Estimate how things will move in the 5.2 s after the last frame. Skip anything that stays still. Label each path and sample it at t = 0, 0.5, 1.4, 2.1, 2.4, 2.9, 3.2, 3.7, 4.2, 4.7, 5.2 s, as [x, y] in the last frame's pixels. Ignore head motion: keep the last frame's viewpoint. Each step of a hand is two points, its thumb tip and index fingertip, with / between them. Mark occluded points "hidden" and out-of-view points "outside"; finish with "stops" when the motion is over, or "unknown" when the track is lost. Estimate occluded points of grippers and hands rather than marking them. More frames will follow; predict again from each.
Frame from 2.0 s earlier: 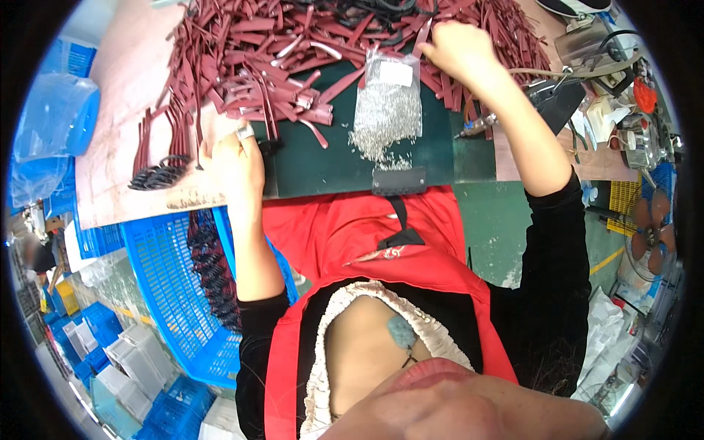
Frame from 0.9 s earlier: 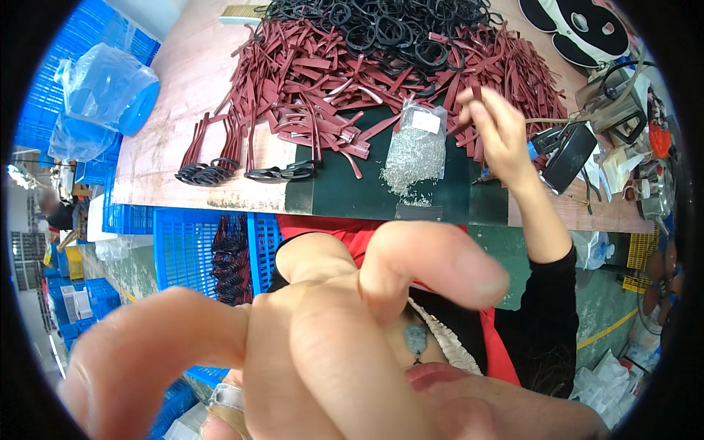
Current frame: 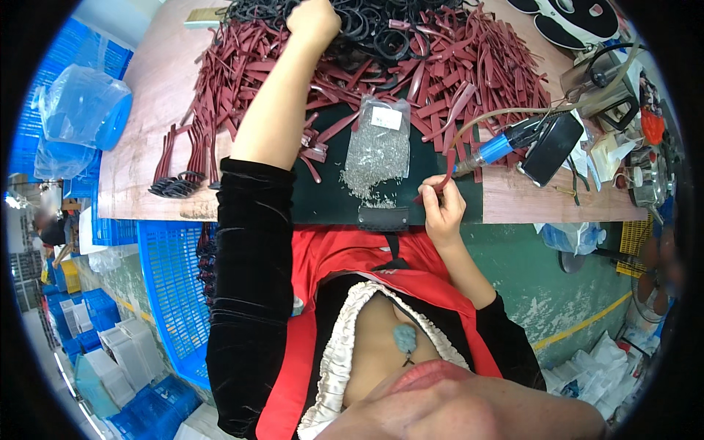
blue and black power screwdriver: [497, 147] [497, 147] [497, 147] [460, 159] [462, 161] [424, 176] [410, 178] [424, 176] [447, 176] stops
black eyeglass frame front: [336, 20] [367, 174] [339, 228] [370, 258] [374, 260] [373, 264] [373, 268] [377, 262] [371, 252] [277, 213] [349, 239]
maroon temple arm: [444, 178] [443, 199] [340, 223] [383, 253] [387, 256] [387, 259] [387, 263] [391, 261] [385, 252] [358, 211] [369, 285]
maroon temple arm: hidden hidden hidden hidden hidden hidden hidden hidden hidden [329, 137] [391, 158]
left hand: outside [373, 171]/[382, 152] [365, 222]/[357, 208] [390, 257]/[392, 240] [389, 255]/[395, 240] [385, 255]/[385, 220] [382, 256]/[387, 222] [392, 251]/[400, 239] [382, 237]/[392, 222] [282, 203]/[278, 189] [356, 231]/[371, 213]
right hand: [427, 186]/[428, 186] [428, 196]/[423, 195] [397, 214]/[387, 203] [491, 130]/[466, 121] [495, 132]/[471, 126] [442, 162]/[421, 137] [424, 156]/[410, 149] [456, 137]/[434, 126] [445, 209]/[462, 192] [337, 135]/[342, 124] [399, 181]/[401, 169]

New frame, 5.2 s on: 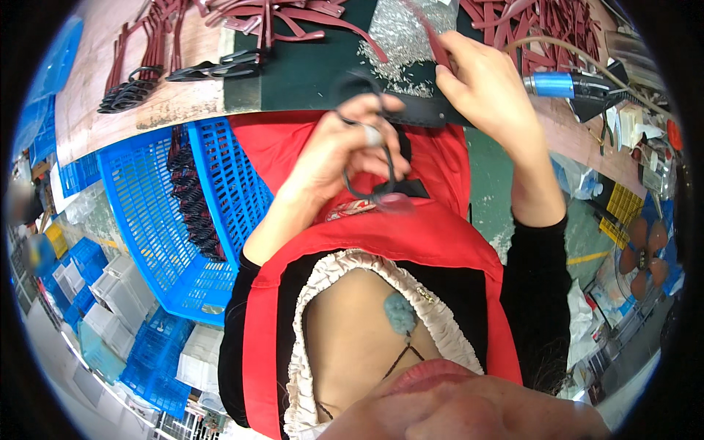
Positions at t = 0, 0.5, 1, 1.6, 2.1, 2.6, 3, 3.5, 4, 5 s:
blue and black power screwdriver: [552, 85] [552, 85] [552, 85] [553, 79] [545, 64] [534, 92] [559, 80] [578, 76] stops
black eyeglass frame front: [365, 137] [398, 172] [404, 175] [384, 163] [400, 166] [398, 161] [396, 153] [162, 148] [201, 75] [201, 75]
maroon temple arm: [394, 202] [417, 230] [403, 260] [292, 171] [291, 170] [287, 156] [283, 151] [229, 112] [269, 13] hidden
maroon temple arm: [431, 35] [449, 80] [457, 91] [393, 38] [392, 51] [384, 47] [386, 39] [139, 79] hidden hidden
maroon temple arm: hidden hidden hidden hidden hidden hidden hidden hidden outside [499, 31]
left hand: [379, 127]/[394, 104] [423, 144]/[434, 137] [428, 132]/[427, 105] [391, 104]/[410, 96] [411, 109]/[446, 110] [412, 108]/[439, 116] [398, 96]/[444, 100] [138, 133]/[123, 138] [239, 2]/[227, 16] outside
right hand: [441, 66]/[445, 51] [431, 101]/[433, 94] [443, 105]/[444, 99] [581, 84]/[580, 65] [572, 49]/[550, 22] [561, 116]/[532, 59] [579, 78]/[563, 52] [546, 77]/[560, 75] outside [500, 45]/[509, 45]

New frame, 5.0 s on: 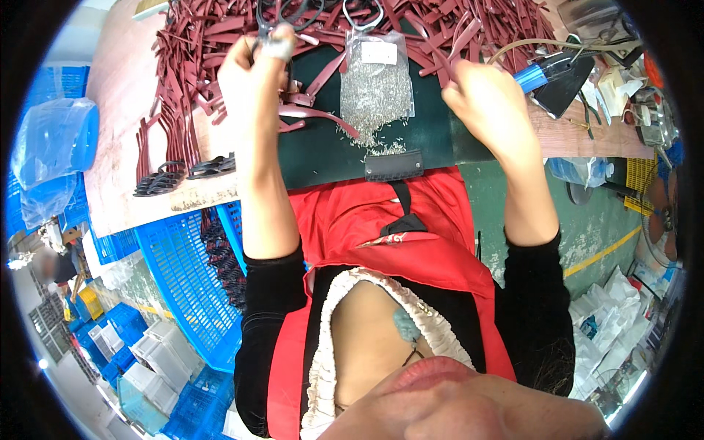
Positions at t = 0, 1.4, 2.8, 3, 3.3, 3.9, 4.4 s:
blue and black power screwdriver: [530, 78] [520, 80] [451, 98] [455, 100] [453, 94] [447, 111] [440, 114]
black eyeglass frame front: [275, 24] [351, 205] [376, 218] [390, 221] stops
maroon temple arm: [449, 68] [363, 208] [389, 212] [403, 214] stops
left hand: [277, 32]/[279, 50] [388, 198]/[382, 179] [397, 210]/[400, 192] [404, 210]/[411, 195] stops
right hand: [452, 82]/[462, 77] [546, 48]/[531, 27] [461, 61]/[439, 42] [463, 68]/[441, 44] [472, 55]/[454, 41] [451, 84]/[429, 58] [436, 97]/[423, 69]

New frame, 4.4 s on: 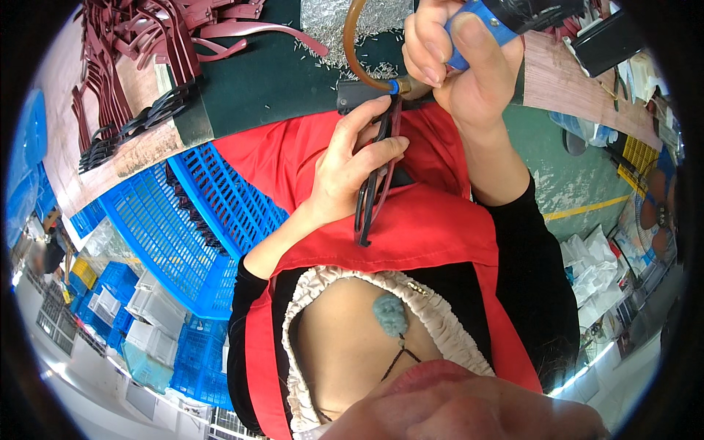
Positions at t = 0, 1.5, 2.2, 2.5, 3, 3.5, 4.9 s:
blue and black power screwdriver: [468, 35] [471, 39] [473, 46] [457, 40] [500, 16] [507, 1] outside
black eyeglass frame front: [371, 174] [371, 178] [364, 168] [364, 166] [365, 166] [338, 174] [371, 163]
maroon temple arm: [389, 167] [389, 170] [381, 165] [381, 165] [382, 166] [360, 174] [389, 247]
left hand: [391, 156]/[401, 140] [387, 159]/[403, 142] [391, 152]/[395, 143] [394, 150]/[396, 143] [391, 149]/[393, 140] [383, 153]/[372, 131] [368, 119]/[406, 124]
right hand: [469, 6]/outside [484, 0]/outside [485, 13]/outside [432, 13]/outside outside outside [455, 51]/[446, 23]

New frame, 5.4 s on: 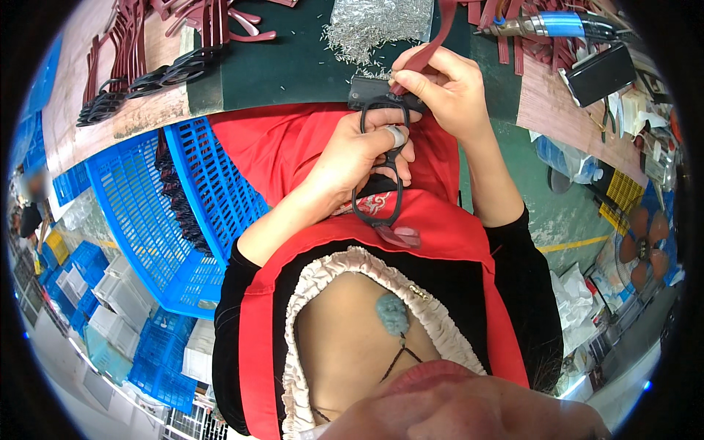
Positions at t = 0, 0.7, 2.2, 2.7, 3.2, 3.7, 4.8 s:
blue and black power screwdriver: [561, 24] [561, 24] [521, 35] [518, 78] [548, 61] [513, 76] [546, 55]
black eyeglass frame front: [381, 161] [351, 160] [373, 170] [373, 164] [368, 154] [377, 156] [380, 156]
maroon temple arm: [400, 236] [366, 267] [252, 190] [249, 182] [249, 167] [264, 174] [259, 179]
maroon temple arm: [429, 46] [368, 67] [331, 56] [333, 52] [336, 40] stops
left hand: [401, 130]/[414, 120] [381, 101]/[381, 78] [374, 99]/[408, 95] [371, 95]/[398, 117] [366, 94]/[412, 86] [387, 102]/[419, 104] [391, 99]/[431, 111]
right hand: [400, 76]/[397, 69] [398, 84]/[403, 71] [567, 27]/outside [574, 117]/[527, 34] [595, 73]/[555, 25] [548, 85]/[523, 22] [572, 42]/[554, 29]

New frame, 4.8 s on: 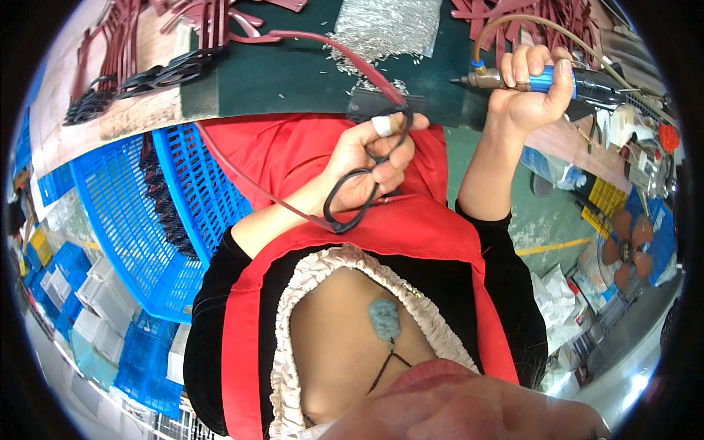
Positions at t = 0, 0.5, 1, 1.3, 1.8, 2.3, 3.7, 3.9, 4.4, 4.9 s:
blue and black power screwdriver: [544, 79] [554, 67] [554, 67] [554, 67] [554, 67] [554, 67] [554, 67] [554, 67] [496, 46] [508, 60]
black eyeglass frame front: [373, 167] [330, 155] [171, 197] [165, 101] [170, 70] stops
maroon temple arm: [255, 187] [384, 267] [230, 146] [208, 55] hidden hidden hidden hidden hidden hidden
maroon temple arm: [345, 51] [338, 81] [110, 125] [124, 63] hidden hidden hidden hidden hidden hidden
black eyeglass frame front: hidden hidden hidden hidden outside hidden [321, 146] [328, 147] [367, 170] [372, 174]
maroon temple arm: hidden hidden hidden hidden hidden [497, 61] [333, 130] [341, 142] [385, 172] [390, 173]
left hand: [391, 113]/[429, 126] [328, 105]/[355, 110] [111, 176]/[129, 151] [108, 110]/[101, 109] outside outside [381, 138]/[358, 106] [379, 140]/[373, 118] [398, 161]/[405, 138] [392, 166]/[398, 140]
right hand: [571, 69]/[555, 55] [367, 115]/[369, 71] [429, 56]/[417, 42] [427, 58]/[420, 44] outside [472, 48]/[449, 47] [401, 136]/[404, 120] [564, 91]/[564, 77] [547, 15]/outside [547, 30]/[509, 5]

